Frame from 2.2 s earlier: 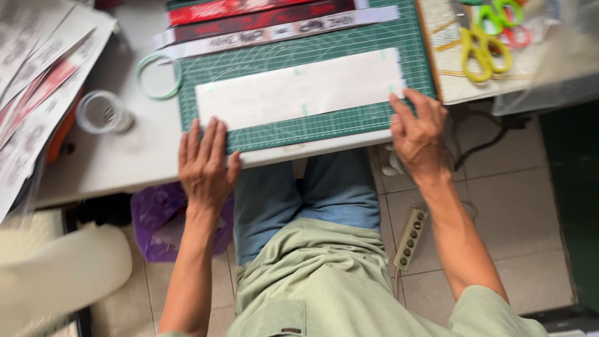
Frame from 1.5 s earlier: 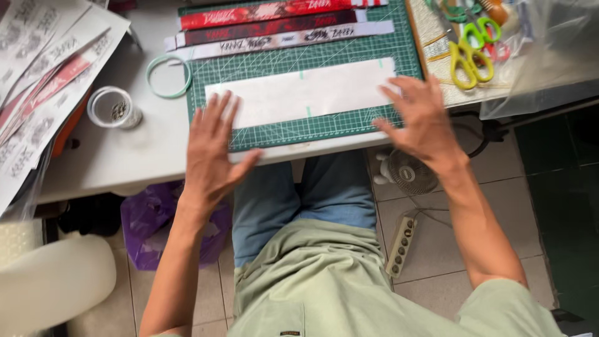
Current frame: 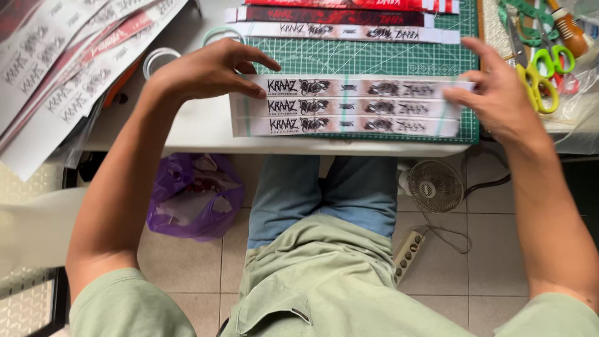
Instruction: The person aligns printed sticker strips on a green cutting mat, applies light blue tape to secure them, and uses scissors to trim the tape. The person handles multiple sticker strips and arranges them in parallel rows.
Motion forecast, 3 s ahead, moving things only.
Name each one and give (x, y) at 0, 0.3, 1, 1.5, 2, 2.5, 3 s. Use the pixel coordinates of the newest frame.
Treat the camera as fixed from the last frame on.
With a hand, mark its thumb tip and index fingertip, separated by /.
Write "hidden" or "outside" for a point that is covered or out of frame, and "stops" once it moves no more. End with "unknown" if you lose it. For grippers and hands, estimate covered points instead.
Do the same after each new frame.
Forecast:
white sheet with three taped KRAAZ strips: (347, 107) (359, 84) (359, 84) (363, 88) (380, 100) (384, 120) (397, 133)
left hand: (266, 98)/(281, 65) (222, 8)/outside (344, 110)/(325, 57) (351, 143)/(353, 132) (432, 189)/(435, 177) (416, 158)/(434, 164) (396, 148)/(426, 155)
right hand: (445, 93)/(462, 41) (481, 61)/(510, 17) (429, 122)/(445, 84) (441, 152)/(463, 104) (474, 163)/(471, 151) (534, 201)/(518, 177) (491, 192)/(483, 180)

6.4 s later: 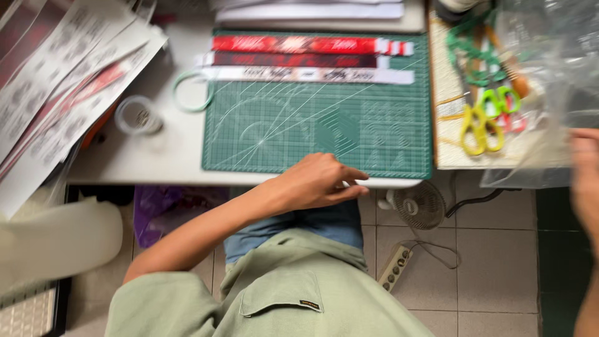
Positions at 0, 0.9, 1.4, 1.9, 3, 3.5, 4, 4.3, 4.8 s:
white paper with two faint mirrored KRAAZ prints: (54, 64) (54, 64) (54, 64) (44, 44) outside (285, 130) (273, 120) (282, 120) (274, 107)
left hand: (367, 192)/(367, 180) (190, 143)/(195, 134) (169, 106)/(164, 99) (52, 54)/(25, 37) outside (243, 153)/(265, 125) (260, 138)/(268, 119) (246, 126)/(252, 112) (222, 148)/(213, 129)
right hand: (537, 141)/(540, 141) (321, 93)/(323, 89) (346, 93)/(352, 94) (329, 91)/(345, 98) (319, 93)/(334, 98) (371, 115)/(323, 118) (370, 141)/(367, 117) (369, 145)/(376, 113) (378, 122)/(392, 86)

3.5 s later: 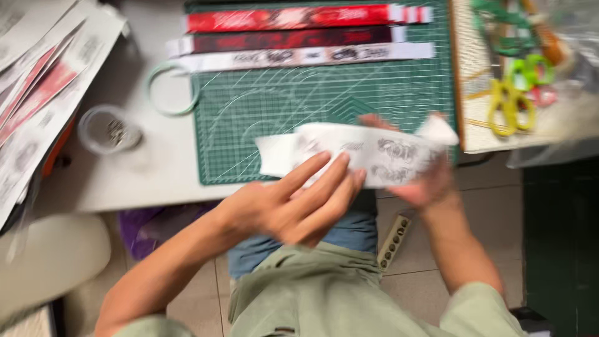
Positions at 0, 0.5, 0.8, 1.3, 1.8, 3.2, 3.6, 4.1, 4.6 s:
white paper with two faint mirrored KRAAZ prints: (354, 154) (332, 138) (335, 134) (326, 125) stops
white KRAAZ printed strip: (311, 56) (311, 56) (311, 56) (311, 56) (311, 56) (321, 46) (320, 47) (316, 80) (334, 179)
left hand: (338, 201)/(359, 166) (327, 167)/(339, 146) (301, 149)/(311, 135) (259, 166)/(248, 148) (261, 171)/(243, 140) (202, 82)/(195, 73) (188, 75)/(177, 65) (336, 79)/(340, 36) (251, 177)/(266, 139)
right hand: (439, 126)/(368, 124) (429, 149)/(410, 116) (412, 144)/(414, 108) (424, 121)/(440, 83) (405, 145)/(410, 127) (424, 41)/(421, 48) (420, 42)/(424, 50) (419, 111)/(414, 109) (459, 170)/(462, 157)

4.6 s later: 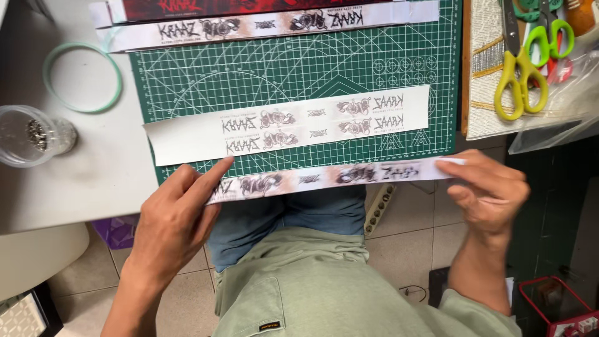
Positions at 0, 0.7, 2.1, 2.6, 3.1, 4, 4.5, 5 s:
white KRAAZ printed strip: (312, 179) (315, 135) (317, 101) (316, 101) (317, 99) (320, 97) stops
left hand: (214, 198)/(228, 155) (191, 155)/(190, 149) (199, 106)/(192, 94) (198, 106)/(192, 95) (199, 104)/(192, 93) (202, 102)/(195, 90) (199, 107)/(196, 95) (202, 101)/(196, 90)
right hand: (446, 178)/(450, 164) (442, 122)/(449, 119) (430, 91)/(435, 84) (431, 88)/(438, 77) (432, 86)/(439, 76) (435, 81)/(444, 71) (437, 81)/(446, 70) (437, 81)/(455, 68)

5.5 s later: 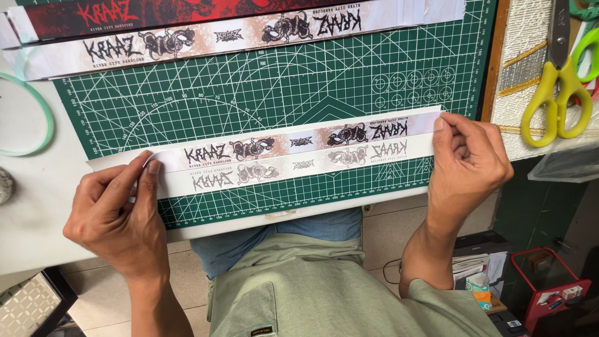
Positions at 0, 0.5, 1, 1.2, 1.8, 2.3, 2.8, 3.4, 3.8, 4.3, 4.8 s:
white KRAAZ printed strip: (299, 142) (308, 137) (315, 132) (315, 132) (316, 135) (316, 135) (316, 136) (298, 146) stops
left hand: (152, 160)/(140, 150) (156, 160)/(146, 151) (157, 155)/(146, 143) (156, 156)/(144, 144) (152, 160)/(139, 146) (151, 161)/(136, 148) (152, 162)/(136, 150) (137, 180)/(132, 178) (139, 185)/(138, 185) (139, 178)/(136, 178) (140, 176)/(136, 176)
right hand: (440, 122)/(446, 115) (447, 124)/(450, 115) (447, 114)/(448, 108) (447, 114)/(449, 109) (454, 129)/(454, 115) (451, 118)/(450, 114) (452, 118)/(452, 113) (448, 134)/(453, 129) (440, 138)/(447, 127) (436, 132)/(448, 125) (435, 131)/(449, 122)

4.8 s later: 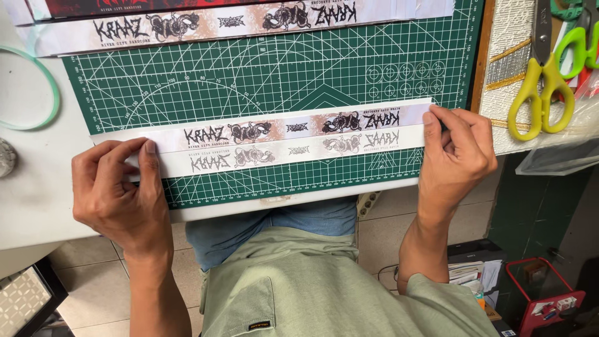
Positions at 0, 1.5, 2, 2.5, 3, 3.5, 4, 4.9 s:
white KRAAZ printed strip: (230, 22) (230, 22) (230, 22) (230, 22) (230, 22) (231, 31) (228, 37) (279, 159)
left hand: (146, 144)/(142, 143) (138, 151)/(139, 147) (151, 173)/(148, 170) (167, 189)/(158, 187) (165, 186)/(155, 184) (166, 187)/(156, 185) (164, 189)/(156, 186) (116, 116)/(103, 71)
right hand: (426, 113)/(438, 104) (442, 120)/(445, 108) (435, 113)/(436, 103) (382, 41)/(379, 32) (394, 26)/(390, 36) (379, 39)/(386, 32) (374, 46)/(373, 34) (420, 245)/(446, 212)

